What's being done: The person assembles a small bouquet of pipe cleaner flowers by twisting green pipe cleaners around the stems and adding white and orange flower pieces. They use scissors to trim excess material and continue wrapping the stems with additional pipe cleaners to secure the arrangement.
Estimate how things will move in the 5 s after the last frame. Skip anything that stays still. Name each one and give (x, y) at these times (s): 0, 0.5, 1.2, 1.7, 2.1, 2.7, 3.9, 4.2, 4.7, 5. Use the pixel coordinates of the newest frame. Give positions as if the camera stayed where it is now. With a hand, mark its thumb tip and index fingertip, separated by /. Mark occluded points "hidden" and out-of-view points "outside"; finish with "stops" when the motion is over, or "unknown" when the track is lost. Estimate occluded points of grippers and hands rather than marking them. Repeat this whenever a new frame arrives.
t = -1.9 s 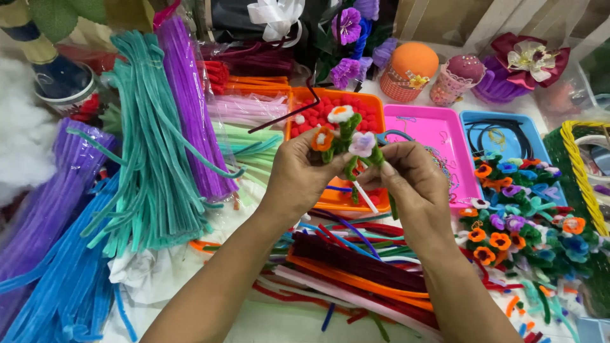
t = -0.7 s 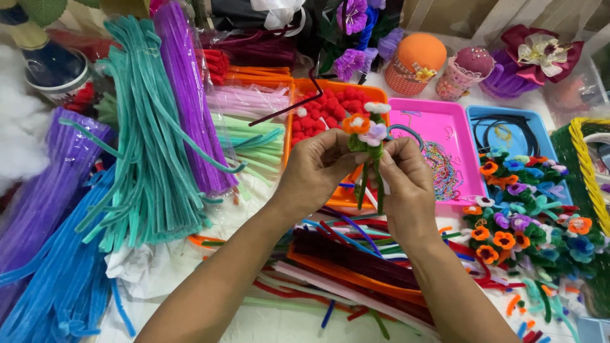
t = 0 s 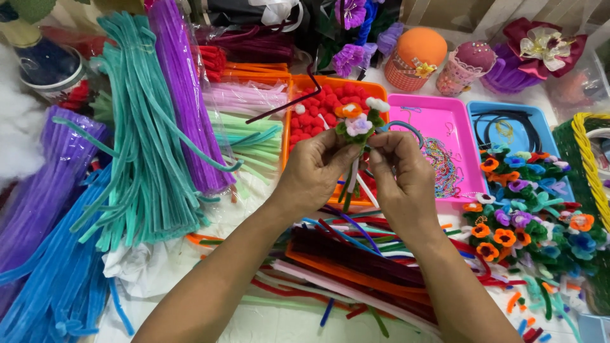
small pipe cleaner flower bouquet: (358, 136) (374, 143) (369, 134) (371, 136) (361, 130) (371, 139) (390, 136) (383, 138) (383, 140) (382, 146)
left hand: (365, 143)/(367, 142) (360, 150)/(370, 141) (358, 144)/(356, 150) (353, 145)/(363, 135) (347, 145)/(352, 150) (366, 161)/(376, 164) (383, 176)/(370, 148) (368, 156)/(366, 146) (360, 143)/(357, 147) (365, 149)/(365, 155)
right hand: (378, 151)/(374, 143) (382, 155)/(382, 164) (375, 154)/(371, 165) (374, 153)/(376, 165) (361, 156)/(357, 162) (361, 159)/(355, 138) (379, 155)/(371, 143) (376, 150)/(364, 137) (379, 153)/(375, 139) (374, 159)/(370, 146)

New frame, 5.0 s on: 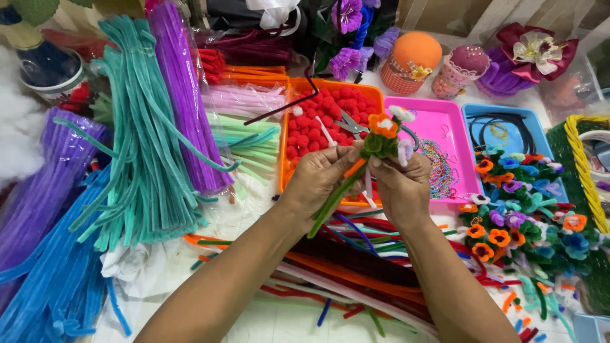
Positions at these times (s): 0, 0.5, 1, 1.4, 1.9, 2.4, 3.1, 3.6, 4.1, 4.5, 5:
small pipe cleaner flower bouquet: (378, 148) (380, 146) (377, 156) (376, 160) (363, 141) (359, 149) (361, 145) (358, 150) (351, 139) (347, 129) (338, 146)
left hand: (361, 150)/(362, 157) (365, 156)/(370, 159) (365, 169)/(372, 167) (362, 171)/(366, 163) (363, 162)/(357, 130) (358, 160)/(363, 148) (365, 163)/(366, 152) (356, 155)/(360, 154) (363, 152)/(359, 144) (361, 139)/(351, 143) (350, 158)/(347, 158)
right hand: (370, 160)/(366, 147) (373, 160)/(367, 148) (368, 172)/(366, 158) (357, 175)/(354, 157) (361, 156)/(362, 146) (380, 146)/(373, 155) (380, 147)/(377, 152) (380, 142)/(367, 149) (386, 129)/(365, 140) (356, 148)/(343, 152) (350, 174)/(341, 176)

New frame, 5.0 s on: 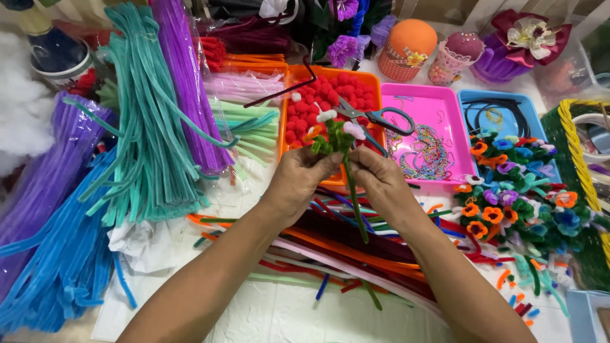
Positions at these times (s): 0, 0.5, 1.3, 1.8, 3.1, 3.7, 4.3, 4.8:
small pipe cleaner flower bouquet: (337, 141) (329, 139) (343, 148) (350, 147) (376, 200) (346, 149) (352, 152) (354, 152)
left hand: (349, 153)/(346, 153) (337, 154)/(335, 147) (341, 165)/(345, 153) (334, 158)/(337, 142) (348, 190)/(355, 187) (322, 156)/(323, 155) (325, 160)/(332, 157) (331, 164)/(336, 158)
right hand: (350, 168)/(341, 171) (335, 182)/(343, 176) (364, 171)/(358, 169) (359, 180)/(362, 181) (370, 151)/(363, 162) (338, 182)/(334, 192) (351, 183)/(342, 177) (347, 173)/(342, 169)

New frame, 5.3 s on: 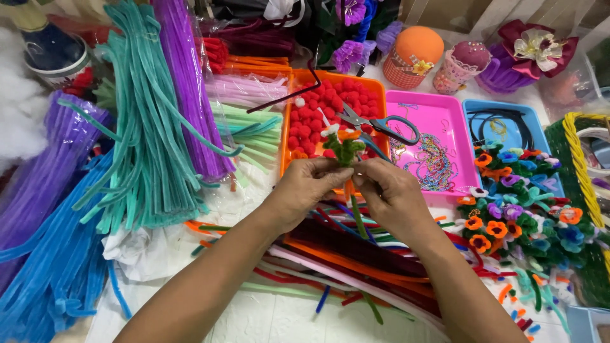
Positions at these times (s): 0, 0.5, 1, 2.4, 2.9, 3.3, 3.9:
small pipe cleaner flower bouquet: (345, 153) (339, 159) (339, 158) (346, 140) (355, 107) (353, 117) (352, 111)
left hand: (354, 172)/(352, 171) (357, 173)/(350, 160) (352, 170)/(355, 167) (348, 161)/(348, 151) (370, 121)/(369, 117) (361, 136)/(367, 123) (364, 134)/(358, 131)
right hand: (359, 178)/(350, 174) (357, 179)/(350, 188) (353, 178)/(343, 186) (361, 172)/(353, 181) (365, 139)/(354, 151) (380, 148)/(368, 160) (357, 154)/(347, 163)

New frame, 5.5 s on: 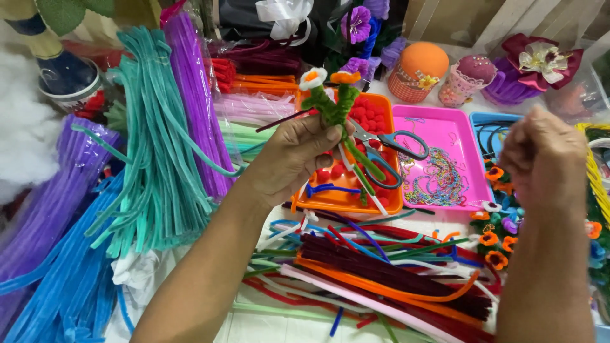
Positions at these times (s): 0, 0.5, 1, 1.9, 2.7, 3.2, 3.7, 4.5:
small pipe cleaner flower bouquet: (335, 112) (354, 132) (369, 152) (361, 139) (371, 149) (368, 150) (361, 153) (357, 145)
left hand: (339, 132)/(351, 128) (361, 149)/(360, 150) (376, 171)/(379, 162) (379, 165)/(375, 156) (378, 170)/(372, 164) (370, 169)/(367, 164) (379, 172)/(382, 164) (373, 165)/(375, 161)

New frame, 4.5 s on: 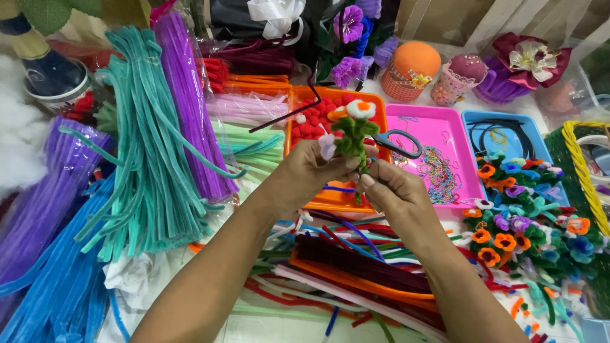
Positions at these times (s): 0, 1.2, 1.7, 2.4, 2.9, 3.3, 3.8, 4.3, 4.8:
small pipe cleaner flower bouquet: (353, 141) (354, 138) (350, 136) (355, 139) (369, 142) (372, 136) (344, 118) (345, 119) (350, 119)
left hand: (368, 160)/(371, 156) (370, 167)/(361, 161) (366, 168)/(367, 159) (367, 165)/(366, 162) (371, 169)/(371, 161) (364, 167)/(364, 163) (359, 145)/(357, 148) (362, 143)/(358, 152) (365, 155)/(361, 151)
right hand: (365, 180)/(359, 193) (366, 178)/(355, 190) (367, 180)/(357, 193) (369, 178)/(360, 191) (369, 179)/(361, 194) (368, 175)/(371, 186) (376, 168)/(371, 153) (375, 173)/(360, 154) (376, 170)/(364, 157)

